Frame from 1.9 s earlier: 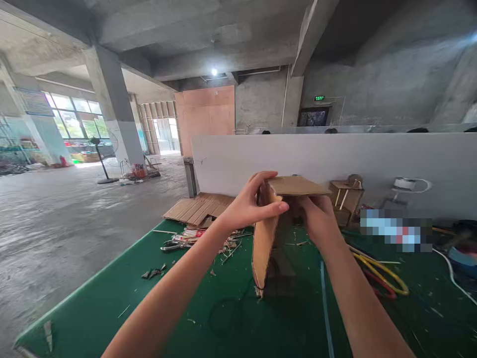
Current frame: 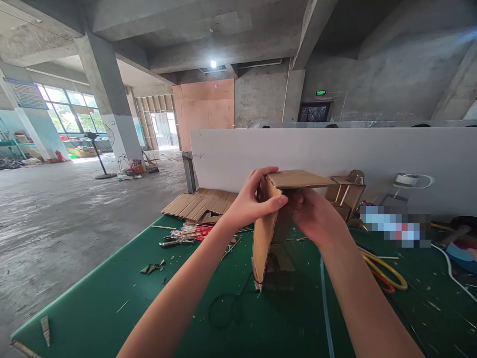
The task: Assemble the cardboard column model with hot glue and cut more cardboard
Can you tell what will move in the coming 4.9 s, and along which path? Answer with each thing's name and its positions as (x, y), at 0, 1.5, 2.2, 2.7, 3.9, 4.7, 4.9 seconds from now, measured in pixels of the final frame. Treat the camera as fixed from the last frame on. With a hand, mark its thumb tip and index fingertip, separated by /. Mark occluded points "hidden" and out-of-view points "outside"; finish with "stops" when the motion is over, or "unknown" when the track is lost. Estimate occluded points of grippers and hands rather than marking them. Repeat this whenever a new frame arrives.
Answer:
left hand: (288, 198)/(280, 172) (288, 200)/(282, 176) (283, 196)/(281, 176) (283, 198)/(279, 178) (256, 172)/(273, 168) (263, 184)/(246, 154) (265, 200)/(258, 186)
right hand: (294, 185)/(302, 193) (291, 194)/(279, 184) (292, 193)/(279, 181) (292, 196)/(280, 180) (307, 185)/(300, 174) (305, 185)/(301, 168) (310, 186)/(298, 166)

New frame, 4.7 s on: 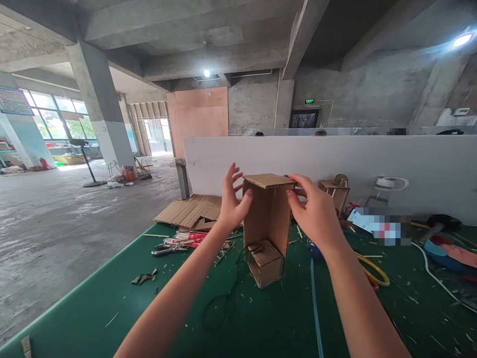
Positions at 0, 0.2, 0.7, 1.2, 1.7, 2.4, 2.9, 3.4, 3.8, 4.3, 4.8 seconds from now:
left hand: (252, 191)/(236, 163) (253, 206)/(247, 193) (276, 198)/(277, 198) (277, 198)/(278, 199) (276, 197)/(276, 199) (280, 189)/(281, 187) (279, 189)/(280, 192) (280, 189)/(281, 191) (282, 191)/(283, 190) (263, 206)/(266, 213) (263, 180)/(268, 172)
right hand: (290, 191)/(286, 175) (294, 192)/(282, 174) (290, 192)/(276, 181) (290, 191)/(276, 183) (289, 190)/(277, 183) (286, 190)/(277, 183) (287, 190)/(278, 183) (288, 190)/(277, 182) (287, 190)/(278, 181) (296, 191)/(283, 180) (302, 196)/(291, 178)

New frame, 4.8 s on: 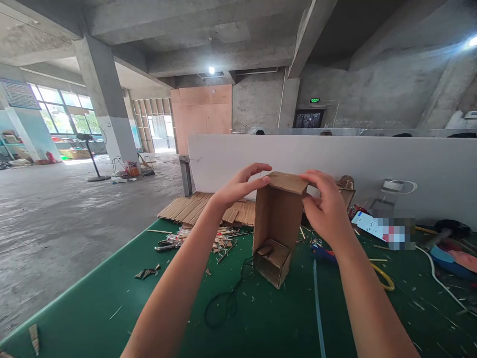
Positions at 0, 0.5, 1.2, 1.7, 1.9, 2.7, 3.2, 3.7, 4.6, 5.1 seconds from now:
left hand: (270, 179)/(275, 171) (280, 184)/(283, 179) (290, 200)/(282, 174) (290, 203)/(274, 173) (292, 204)/(275, 170) (286, 202)/(279, 178) (287, 200)/(287, 178) stops
right hand: (309, 197)/(298, 178) (309, 190)/(309, 165) (291, 194)/(287, 188) (295, 194)/(287, 185) (295, 194)/(287, 185) (305, 195)/(304, 175) (305, 193)/(301, 180) (297, 190)/(296, 185) (296, 189)/(296, 186) (298, 187)/(298, 181)

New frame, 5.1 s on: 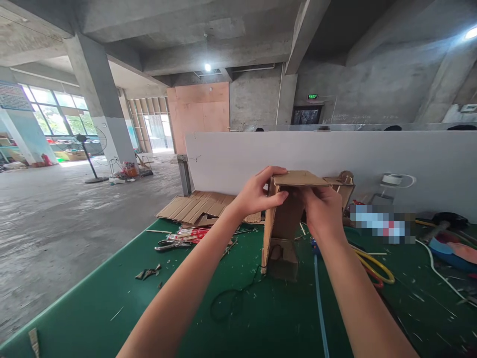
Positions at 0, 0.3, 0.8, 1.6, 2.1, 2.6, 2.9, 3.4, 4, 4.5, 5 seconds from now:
cardboard column model: (283, 225) (283, 224) (284, 223) (284, 218) (287, 210) (289, 212) (283, 210) (281, 209) (282, 213) (276, 217) (269, 218)
left hand: (286, 194)/(288, 175) (286, 195)/(287, 174) (287, 195)/(287, 175) (288, 195)/(288, 173) (290, 192)/(286, 172) (294, 195)/(287, 172) (284, 189)/(280, 170) (279, 191)/(278, 171) (277, 189)/(280, 173) (264, 168)/(268, 165) (259, 168)/(262, 169)
right hand: (298, 182)/(298, 177) (299, 183)/(296, 177) (296, 192)/(293, 190) (353, 192)/(348, 187) (348, 187)/(343, 184) (316, 235)/(317, 240) (303, 244)/(306, 249) (291, 251)/(293, 253) (315, 193)/(311, 177) (300, 206)/(308, 173) (289, 208)/(288, 180)

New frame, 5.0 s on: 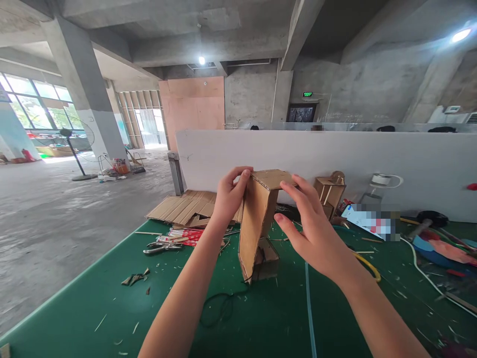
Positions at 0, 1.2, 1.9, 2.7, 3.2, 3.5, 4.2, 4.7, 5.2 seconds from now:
cardboard column model: (259, 224) (259, 224) (259, 227) (269, 221) (271, 222) (270, 227) (267, 231) (272, 229) (277, 228)
left hand: (250, 171)/(254, 171) (238, 344)/(263, 322) (250, 192)/(243, 171) (262, 202)/(244, 172) (281, 202)/(273, 165) (292, 209)/(277, 173) (291, 210)/(275, 176) (288, 207)/(282, 177) (285, 200)/(279, 178)
right hand: (279, 214)/(278, 184) (275, 266)/(262, 259) (267, 214)/(274, 196) (294, 203)/(302, 178) (296, 201)/(304, 176) (299, 199)/(306, 172) (287, 190)/(281, 181) (289, 189)/(284, 181) (319, 191)/(323, 164)

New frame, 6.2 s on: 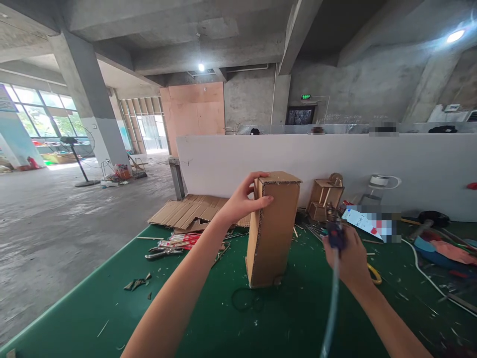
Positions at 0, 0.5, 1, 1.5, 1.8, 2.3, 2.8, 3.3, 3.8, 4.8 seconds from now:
blue hot glue gun: (335, 231) (327, 226) (309, 220) (307, 219) (312, 219) (321, 218) (326, 219) (334, 221) (338, 218) (333, 229)
right hand: (324, 237)/(327, 230) (306, 231)/(301, 237) (288, 228)/(293, 232) (286, 226)/(292, 233) (293, 224)/(296, 235) (298, 223)/(304, 241) (305, 223)/(310, 244) (312, 224)/(316, 248) (318, 221)/(320, 246) (317, 232)/(304, 232)

